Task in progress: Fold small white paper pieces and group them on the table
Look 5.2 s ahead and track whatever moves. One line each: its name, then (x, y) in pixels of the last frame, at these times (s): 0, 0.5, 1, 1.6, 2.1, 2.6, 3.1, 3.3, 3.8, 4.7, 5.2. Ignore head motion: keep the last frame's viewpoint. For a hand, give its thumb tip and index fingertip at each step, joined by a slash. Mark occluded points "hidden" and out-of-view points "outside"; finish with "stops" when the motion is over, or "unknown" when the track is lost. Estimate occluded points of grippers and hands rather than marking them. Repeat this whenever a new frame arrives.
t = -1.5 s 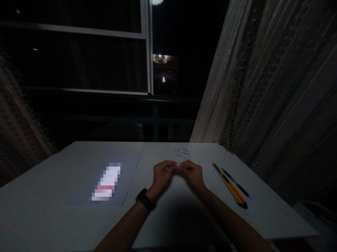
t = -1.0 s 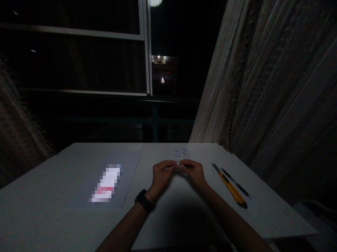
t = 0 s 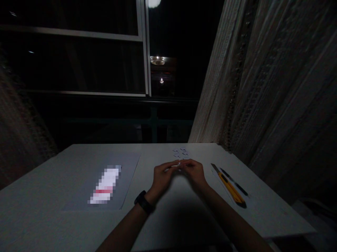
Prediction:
left hand: (177, 167)/(179, 163) (181, 169)/(179, 163) (178, 169)/(178, 165) (173, 166)/(174, 171) (173, 166)/(174, 171) (173, 166)/(173, 173) (174, 165)/(173, 172) (173, 164)/(172, 172) (173, 163)/(175, 165) (172, 164)/(171, 161) (177, 167)/(173, 162)
right hand: (180, 165)/(181, 165) (180, 165)/(185, 162) (179, 167)/(183, 164) (178, 167)/(177, 167) (177, 168)/(179, 166) (176, 167)/(179, 164) (176, 168)/(178, 166) (176, 167)/(179, 165) (176, 167)/(176, 167) (173, 171)/(176, 169) (176, 170)/(181, 168)

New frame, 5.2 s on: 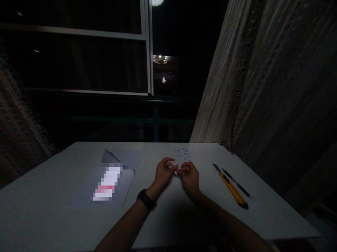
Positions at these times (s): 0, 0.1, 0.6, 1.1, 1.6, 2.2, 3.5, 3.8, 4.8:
left hand: (178, 166)/(175, 161) (178, 166)/(175, 164) (175, 170)/(176, 161) (177, 166)/(177, 165) (178, 168)/(179, 167) (180, 170)/(178, 172) (176, 167)/(176, 161) (176, 165)/(176, 173) (175, 168)/(175, 167)
right hand: (178, 169)/(183, 167) (177, 170)/(182, 169) (174, 175)/(174, 174) (174, 175)/(179, 179) (176, 174)/(180, 182) (176, 175)/(181, 183) (179, 171)/(183, 174) (179, 172)/(183, 173) (179, 168)/(178, 167)

